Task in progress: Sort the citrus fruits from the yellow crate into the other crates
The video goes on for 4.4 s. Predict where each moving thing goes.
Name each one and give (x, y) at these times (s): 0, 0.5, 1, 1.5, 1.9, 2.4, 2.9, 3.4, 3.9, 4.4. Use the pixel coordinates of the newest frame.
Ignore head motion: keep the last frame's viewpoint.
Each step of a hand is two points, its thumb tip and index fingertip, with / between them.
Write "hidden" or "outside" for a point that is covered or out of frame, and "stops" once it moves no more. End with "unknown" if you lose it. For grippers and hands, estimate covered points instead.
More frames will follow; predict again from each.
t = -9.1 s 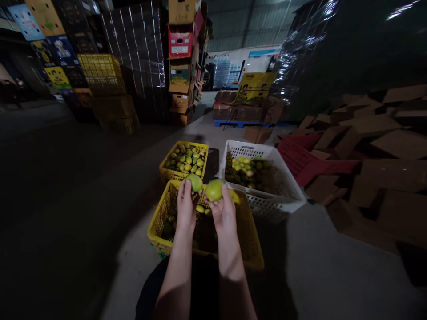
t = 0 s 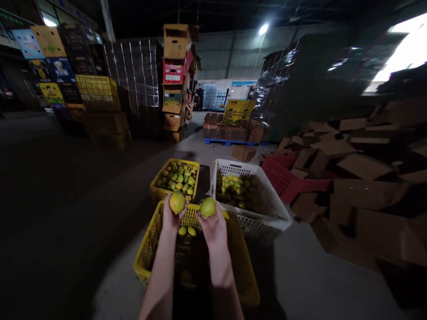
yellow citrus with green patch: (177, 202) (182, 212) (186, 212) (186, 206) (184, 205) (189, 201) (194, 203) (191, 216) (192, 208) (191, 202)
green citrus: (208, 207) (208, 219) (208, 217) (208, 211) (207, 212) (207, 210) (216, 207) (215, 213) (215, 211) (211, 208)
left hand: (173, 193)/(179, 193) (177, 199)/(179, 200) (180, 199)/(183, 200) (178, 202)/(184, 198) (179, 200)/(184, 199) (184, 197)/(188, 196) (191, 202)/(192, 190) (185, 197)/(195, 204) (186, 199)/(195, 195) (182, 198)/(190, 193)
right hand: (216, 201)/(211, 202) (211, 205)/(205, 208) (213, 203)/(206, 206) (211, 204)/(209, 205) (210, 203)/(206, 205) (212, 201)/(206, 203) (216, 205)/(219, 203) (224, 202)/(216, 208) (226, 204)/(216, 203) (221, 204)/(211, 203)

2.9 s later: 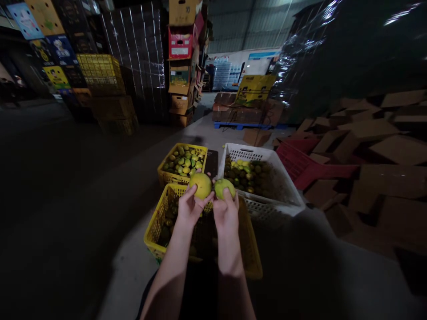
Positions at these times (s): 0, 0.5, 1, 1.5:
yellow citrus with green patch: (200, 186) (197, 197) (199, 190) (198, 185)
left hand: (198, 184)/(198, 172) (192, 179)/(202, 186) (192, 181)/(202, 178) (189, 181)/(197, 176)
right hand: (224, 187)/(227, 186) (233, 184)/(224, 190) (235, 187)/(225, 186) (229, 187)/(219, 186)

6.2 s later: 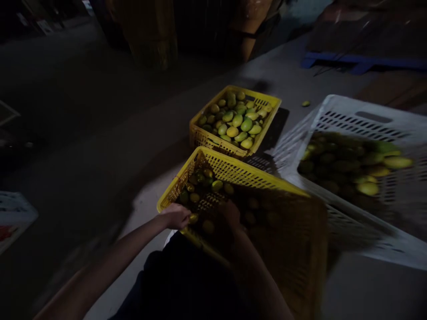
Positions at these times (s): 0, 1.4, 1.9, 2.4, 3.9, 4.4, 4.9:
large yellow-green citrus: hidden hidden (218, 150) (219, 196) (249, 218) (237, 246) (295, 243)
small yellow citrus: hidden (262, 272) outside (334, 273) (363, 252) (286, 206) (220, 176)
right hand: (221, 207)/(224, 203) (257, 263)/(267, 268) outside/(336, 292) unknown

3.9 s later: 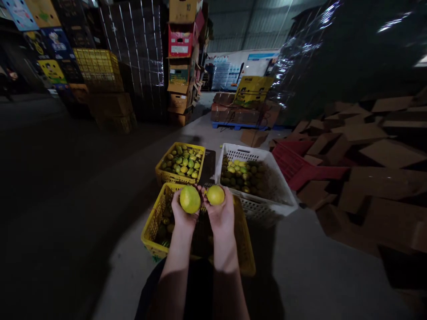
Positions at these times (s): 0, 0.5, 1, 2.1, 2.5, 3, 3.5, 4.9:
large yellow-green citrus: (189, 199) (182, 200) (195, 193) (214, 190) (212, 189) (213, 190) (212, 207) (220, 196)
small yellow citrus: (216, 195) (188, 183) (175, 185) (187, 188) (185, 188) (183, 186) (176, 205) (178, 208)
right hand: (223, 186)/(216, 186) (169, 210)/(178, 188) (187, 193)/(202, 186) (222, 187)/(214, 183) (221, 186)/(208, 183) (223, 185)/(212, 182) (216, 190)/(208, 194) (227, 190)/(219, 189)

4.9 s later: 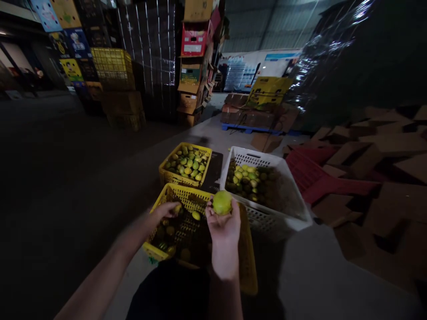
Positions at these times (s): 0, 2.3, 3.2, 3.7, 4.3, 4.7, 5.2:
oval yellow citrus: hidden hidden (219, 251) (221, 253) (220, 253) (229, 213) (214, 206)
oblong green citrus: hidden hidden hidden hidden (177, 219) (189, 186) (185, 195)
left hand: (176, 192)/(179, 194) (161, 239)/(160, 243) unknown
right hand: (230, 197)/(221, 195) (209, 245)/(207, 247) (215, 255)/(222, 247) (215, 256)/(223, 249) (215, 255)/(222, 248) (223, 214)/(232, 207) (216, 206)/(215, 204)

